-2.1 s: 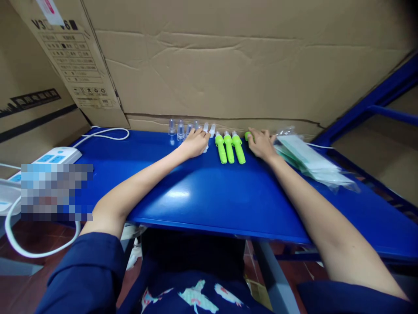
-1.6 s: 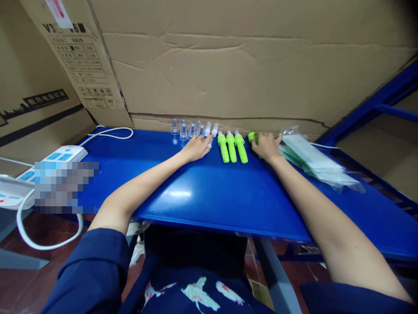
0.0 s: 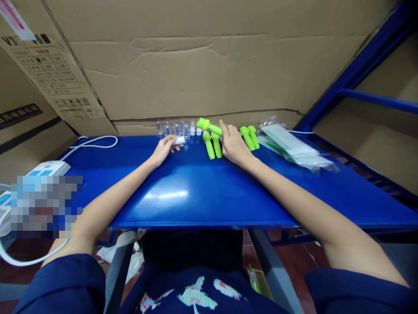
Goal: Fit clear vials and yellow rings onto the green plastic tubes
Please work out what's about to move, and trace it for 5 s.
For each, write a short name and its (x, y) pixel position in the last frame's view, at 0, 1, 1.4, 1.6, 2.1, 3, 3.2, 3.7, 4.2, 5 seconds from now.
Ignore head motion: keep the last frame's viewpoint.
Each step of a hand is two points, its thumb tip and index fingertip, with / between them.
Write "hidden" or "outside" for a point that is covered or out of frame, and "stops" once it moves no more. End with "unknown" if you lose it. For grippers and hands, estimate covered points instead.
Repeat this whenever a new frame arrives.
green plastic tube: (210, 127) (205, 138) (203, 141) (203, 141) (200, 140) (198, 142) (199, 143) (220, 123) (241, 119) (242, 135)
clear vial with white base: (180, 140) (181, 137) (179, 141) (179, 142) (175, 140) (178, 131) (180, 135) (217, 94) (243, 92) (236, 115)
left hand: (178, 137)/(180, 138) (178, 134)/(178, 137) (184, 140)/(182, 140) (189, 148)/(185, 140) (185, 145)/(180, 139) (188, 144)/(183, 128) (192, 147)/(190, 137) (190, 149)/(191, 137) stops
right hand: (218, 137)/(216, 121) (216, 139)/(215, 137) (214, 142)/(214, 138) (214, 142)/(213, 138) (216, 143)/(214, 136) (209, 154)/(205, 146) (209, 153)/(206, 147) (215, 140)/(220, 138) (234, 138)/(238, 138) (239, 148)/(246, 151)

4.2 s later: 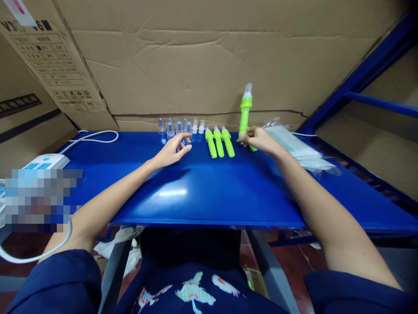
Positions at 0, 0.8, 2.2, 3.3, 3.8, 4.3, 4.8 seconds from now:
green plastic tube: (244, 119) (245, 134) (237, 144) (234, 133) stops
green plastic tube: (253, 147) (253, 147) (253, 147) (252, 136) (250, 136) (250, 135) (247, 137)
clear vial with white base: (248, 91) (239, 115) (228, 130) (231, 128) stops
clear vial with white base: (195, 126) (195, 126) (195, 126) hidden (198, 128) (185, 115) (171, 131)
left hand: (191, 147)/(193, 137) (191, 148)/(193, 138) (191, 151)/(194, 145) (198, 126)/(200, 119) (195, 124)/(199, 126) (181, 109)/(179, 113) (167, 125)/(166, 133)
right hand: (236, 138)/(240, 138) (241, 148)/(248, 152) (241, 148)/(243, 151) (251, 143)/(251, 145) (250, 144)/(251, 145) (247, 144)/(251, 150) (245, 144)/(249, 151)

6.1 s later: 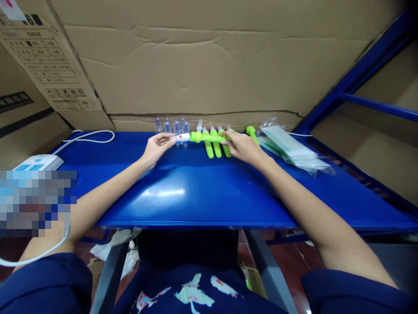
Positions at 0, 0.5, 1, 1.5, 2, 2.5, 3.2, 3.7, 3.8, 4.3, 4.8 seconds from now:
green plastic tube: (209, 138) (209, 138) (209, 140) (208, 141) (205, 142) (204, 142) (205, 133) (240, 107) (245, 108) (250, 121) (251, 137)
clear vial with white base: (182, 138) (183, 138) (184, 140) (183, 141) (180, 143) (179, 141) (178, 124) (245, 70) (258, 73) (257, 94) (248, 117)
left hand: (178, 141)/(175, 137) (177, 142)/(175, 137) (179, 143)/(176, 138) (180, 145)/(177, 140) (181, 146)/(178, 141) (179, 144)/(175, 138) (179, 136)/(172, 119) (172, 133)/(172, 128) (170, 133)/(173, 129) (169, 134)/(173, 132) (169, 135)/(173, 134)
right hand: (223, 141)/(220, 137) (223, 142)/(220, 138) (223, 143)/(219, 138) (223, 143)/(219, 138) (220, 145)/(216, 138) (219, 146)/(215, 141) (220, 140)/(217, 145) (233, 124)/(232, 129) (229, 125)/(230, 128) (239, 141)/(242, 141) (246, 154)/(252, 152)

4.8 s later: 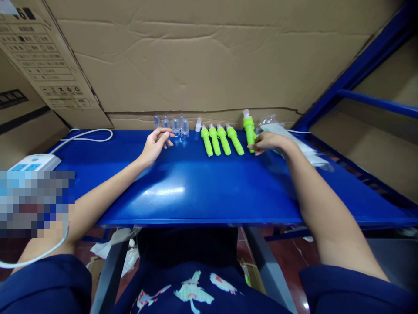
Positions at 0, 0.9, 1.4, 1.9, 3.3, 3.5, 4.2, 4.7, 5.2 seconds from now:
green plastic tube: (255, 137) (255, 137) (255, 137) (254, 132) (248, 125) (243, 119) (224, 115) (214, 122) (204, 118)
clear vial with white base: (247, 114) (237, 124) (241, 126) (246, 127) stops
clear vial with white base: (198, 125) (198, 125) (198, 125) hidden (192, 116) (179, 124) (163, 119) (165, 121) (168, 127)
left hand: (168, 133)/(172, 132) (170, 135)/(173, 134) (190, 140)/(193, 135) (200, 127)/(205, 116) (190, 121)/(186, 116) (177, 126)/(173, 125) (157, 114)/(162, 123) (165, 111)/(163, 127) (167, 115)/(168, 133)
right hand: (245, 152)/(251, 150) (246, 152)/(250, 151) (246, 142)/(252, 145) (255, 143)/(253, 144) (255, 135)/(260, 139) (250, 131)/(254, 136) (232, 132)/(234, 123) (227, 130)/(226, 128) (217, 126)/(220, 128)

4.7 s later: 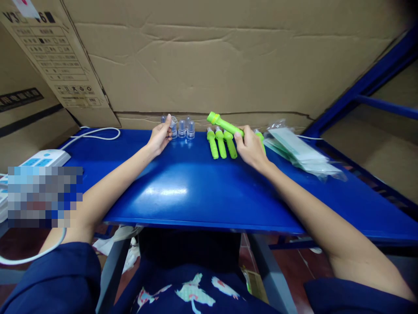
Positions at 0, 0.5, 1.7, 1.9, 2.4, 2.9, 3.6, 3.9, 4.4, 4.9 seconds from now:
green plastic tube: (225, 125) (218, 123) (210, 137) (211, 138) (212, 137) (212, 137) (212, 139) (211, 140) (210, 145) (205, 143)
clear vial with white base: (172, 122) (176, 128) (184, 135) (185, 136) (186, 140) (185, 139) (186, 138) (186, 139) (187, 146) (184, 142)
left hand: (173, 112)/(169, 127) (174, 115)/(175, 134) (190, 137)/(186, 132) (191, 139)/(186, 133) (193, 144)/(193, 135) (193, 143)/(192, 135) (194, 141)/(193, 135) (194, 139)/(194, 135) (197, 149)/(199, 136) (199, 148)/(197, 138)
right hand: (234, 133)/(234, 131) (224, 128)/(227, 130) (216, 142)/(217, 136) (217, 143)/(219, 136) (219, 142)/(221, 136) (218, 144)/(220, 137) (218, 144)/(219, 138) (218, 144)/(219, 139) (215, 148)/(217, 143) (212, 149)/(211, 141)

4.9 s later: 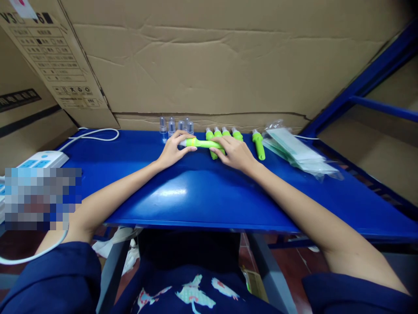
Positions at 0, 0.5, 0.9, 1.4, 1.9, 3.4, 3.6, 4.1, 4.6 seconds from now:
green plastic tube: (259, 146) (259, 146) (259, 146) (259, 146) (259, 146) (260, 146) (258, 144) (257, 144) (260, 129)
green plastic tube: (204, 144) (206, 144) (207, 141) (237, 121) (257, 126) (244, 144) stops
clear vial with white base: (255, 132) (255, 132) (255, 132) hidden hidden (252, 132) (250, 130) (250, 130) (252, 108)
clear vial with white base: (183, 143) (188, 141) (189, 136) (240, 92) (263, 98) (241, 129) stops
clear plastic vial cap: (190, 128) (190, 128) (190, 128) (190, 128) (190, 128) (190, 128) (190, 128) (191, 129) (192, 112)
left hand: (198, 148)/(196, 138) (200, 148)/(200, 131) (189, 137)/(180, 106) (185, 137)/(181, 111) (186, 137)/(187, 118) (185, 134)/(186, 122) (187, 130)/(190, 118) (190, 129)/(192, 124) (188, 111)/(184, 105)
right hand: (211, 149)/(210, 142) (211, 148)/(208, 142) (213, 146)/(210, 142) (235, 126)/(236, 123) (257, 130)/(255, 130) (254, 136)/(258, 136) (251, 136)/(258, 132) (250, 136)/(253, 136) (251, 119)/(253, 111)

